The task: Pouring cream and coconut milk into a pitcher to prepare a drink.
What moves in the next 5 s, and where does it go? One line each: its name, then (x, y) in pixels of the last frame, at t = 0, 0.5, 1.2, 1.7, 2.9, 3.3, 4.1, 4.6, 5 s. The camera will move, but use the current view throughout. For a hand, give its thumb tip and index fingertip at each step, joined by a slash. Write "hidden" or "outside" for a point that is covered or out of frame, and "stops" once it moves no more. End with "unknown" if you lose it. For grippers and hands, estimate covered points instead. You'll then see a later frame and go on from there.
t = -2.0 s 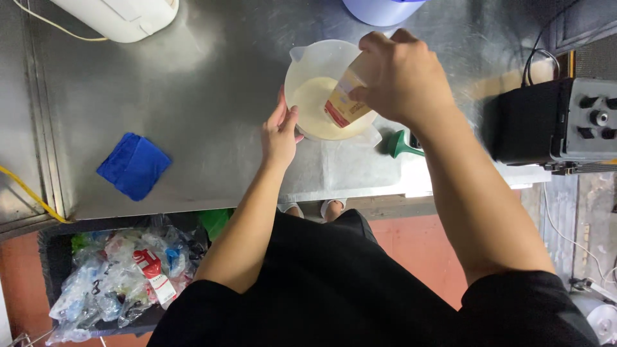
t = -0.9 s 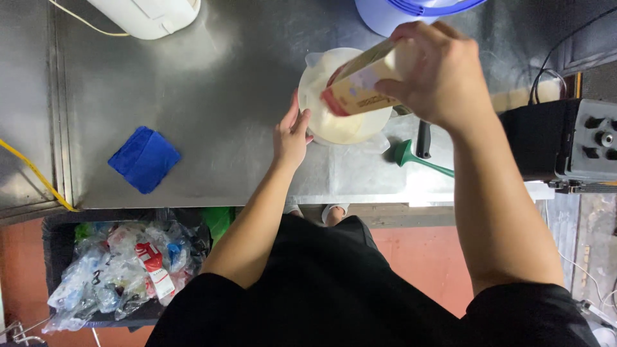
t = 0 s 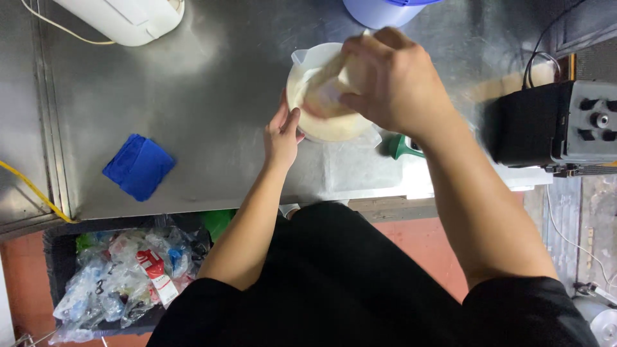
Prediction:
red and yellow cream carton: (335, 87) (343, 105) (366, 91) (356, 105) (347, 180) (242, 227) (135, 283) stops
Chaokoh coconut milk carton: (399, 81) (399, 81) (399, 81) (399, 81) (399, 81) (399, 81) (399, 81) (399, 81) (442, 89)
left hand: (298, 110)/(285, 89) (297, 110)/(285, 90) (299, 112)/(285, 90) (300, 112)/(288, 91) (347, 223)/(315, 187) (223, 279)/(187, 283) (243, 209)/(234, 200) (343, 195)/(336, 181) (413, 168)/(408, 149)
right hand: (343, 109)/(345, 57) (357, 115)/(356, 62) (372, 112)/(389, 60) (361, 122)/(372, 80) (351, 210)/(343, 173) (270, 236)/(257, 216) (276, 218)/(278, 204) (403, 100)/(428, 70) (441, 106)/(455, 78)

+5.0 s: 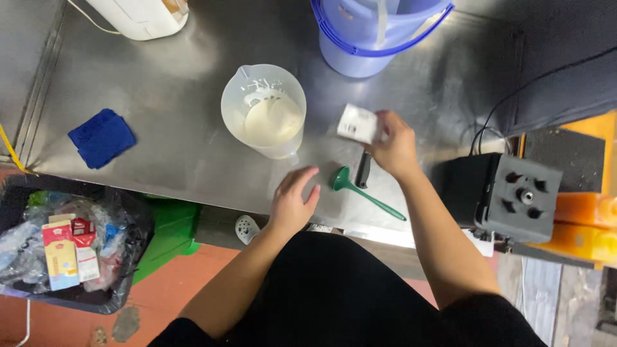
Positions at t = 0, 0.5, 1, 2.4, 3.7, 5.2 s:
Chaokoh coconut milk carton: (360, 125) (314, 204) (306, 199) (307, 198) (332, 204) (322, 210)
black-handled kitchen knife: (365, 164) (365, 164) (365, 164) (333, 222) (349, 199) (395, 162)
left hand: (320, 190)/(317, 170) (307, 211)/(302, 197) (303, 212)/(306, 187) (298, 211)/(290, 191) (323, 217)/(321, 195) (326, 214)/(318, 205)
right hand: (362, 142)/(374, 120) (323, 216)/(322, 188) (339, 192)/(341, 186) (351, 250)/(350, 234) (355, 238)/(363, 224) (323, 217)/(323, 207)

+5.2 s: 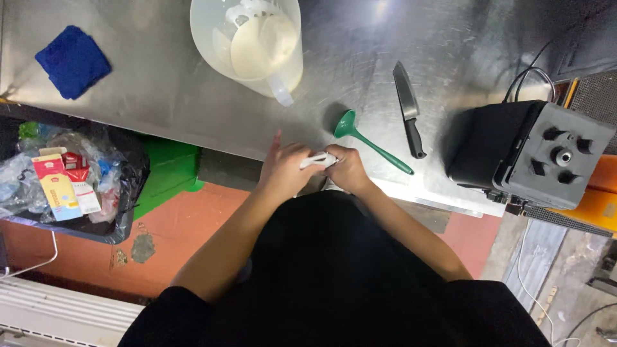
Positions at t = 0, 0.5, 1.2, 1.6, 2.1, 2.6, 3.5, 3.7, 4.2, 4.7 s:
Chaokoh coconut milk carton: (317, 162) (334, 154) (339, 155) (340, 157) (343, 153) (346, 155) (344, 148) (345, 148) (347, 155) (348, 153)
black-handled kitchen knife: (409, 109) (409, 102) (361, 158) (355, 155) (348, 137) (368, 160) (360, 127) (378, 169) (368, 157) (369, 158)
left hand: (321, 166)/(312, 155) (343, 157)/(340, 155) (342, 157)/(348, 152) (340, 161)/(348, 153) (343, 156)/(353, 149) (347, 156)/(351, 153) (345, 159)/(347, 158) stops
right hand: (318, 169)/(320, 157) (401, 133)/(418, 125) (360, 204)/(369, 192) (350, 198)/(356, 190) (345, 185)/(354, 186) (358, 197)/(365, 197) (349, 180)/(359, 179) (371, 202)/(379, 197) (360, 193)/(368, 197) (354, 194)/(364, 191)

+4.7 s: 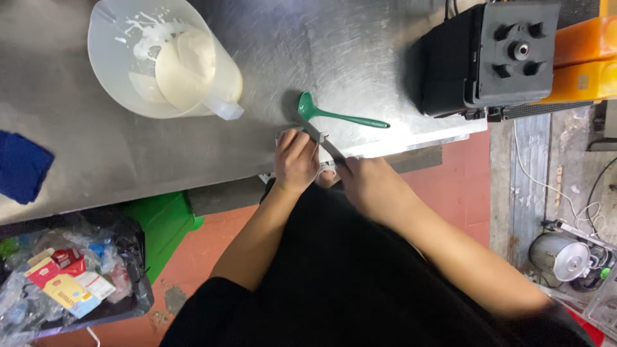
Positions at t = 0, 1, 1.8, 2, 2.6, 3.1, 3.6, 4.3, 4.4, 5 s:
Chaokoh coconut milk carton: (313, 138) (306, 128) (307, 132) (309, 133) (307, 131) (307, 130) (309, 123) (317, 127) (315, 127) (317, 121)
black-handled kitchen knife: (326, 144) (356, 70) (315, 137) (319, 138) (318, 134) (326, 137) (329, 126) (332, 132) (311, 111) (362, 74)
left hand: (316, 143)/(316, 142) (319, 134)/(318, 129) (307, 139)/(312, 131) (307, 138)/(310, 134) (313, 140)/(314, 138) (320, 140)/(319, 136) (320, 130)/(318, 129) (317, 133)/(318, 132) (320, 133)/(322, 128) (327, 128)/(321, 126)
right hand: (334, 176)/(343, 168) (360, 112)/(369, 107) (337, 174)/(339, 160) (340, 174)/(342, 163) (337, 170)/(338, 162) (348, 170)/(351, 169) (346, 162)/(347, 156) (349, 164)/(353, 163) (338, 154)/(344, 154) (367, 107)/(377, 97)

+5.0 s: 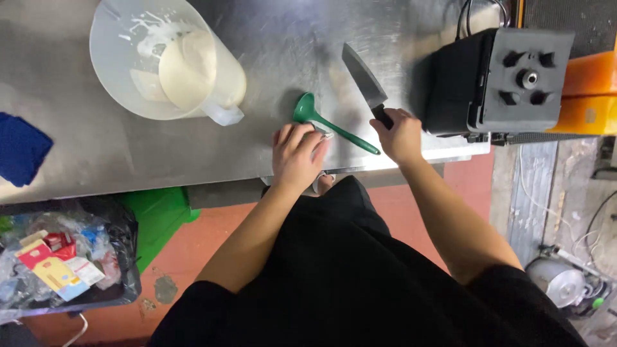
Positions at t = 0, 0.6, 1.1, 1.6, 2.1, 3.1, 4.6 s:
Chaokoh coconut milk carton: (317, 132) (320, 130) (317, 134) (313, 142) (308, 147) (303, 140) (137, 17)
left hand: (326, 140)/(321, 138) (326, 137)/(320, 142) (326, 142)/(324, 141) (320, 152)/(311, 133) (315, 160)/(303, 137) (305, 152)/(291, 135) (161, 57)/(133, 19)
right hand: (370, 121)/(382, 111) (326, 135)/(327, 133) (325, 137)/(329, 137) (335, 123)/(334, 131) (337, 142)/(332, 124) (340, 143)/(341, 116) (132, 68)/outside

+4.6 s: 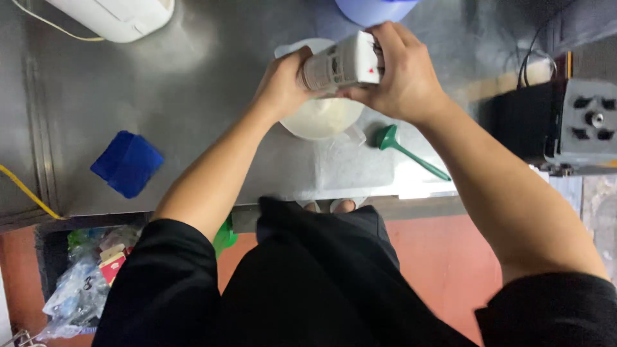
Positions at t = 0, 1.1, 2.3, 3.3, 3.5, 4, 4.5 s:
Chaokoh coconut milk carton: (339, 64) (341, 74) (339, 138) (393, 168) (393, 166) (390, 164) (391, 160)
left hand: (325, 93)/(314, 65) (321, 85)/(316, 59) (331, 147)/(314, 98) (397, 180)/(397, 159) (397, 175)/(397, 160) (402, 169)/(399, 165) (398, 165)/(399, 163)
right hand: (341, 98)/(366, 36) (339, 81)/(365, 62) (360, 208)/(373, 176) (396, 177)/(392, 155) (396, 174)/(393, 157) (398, 170)/(397, 156) (445, 154)/(451, 147)

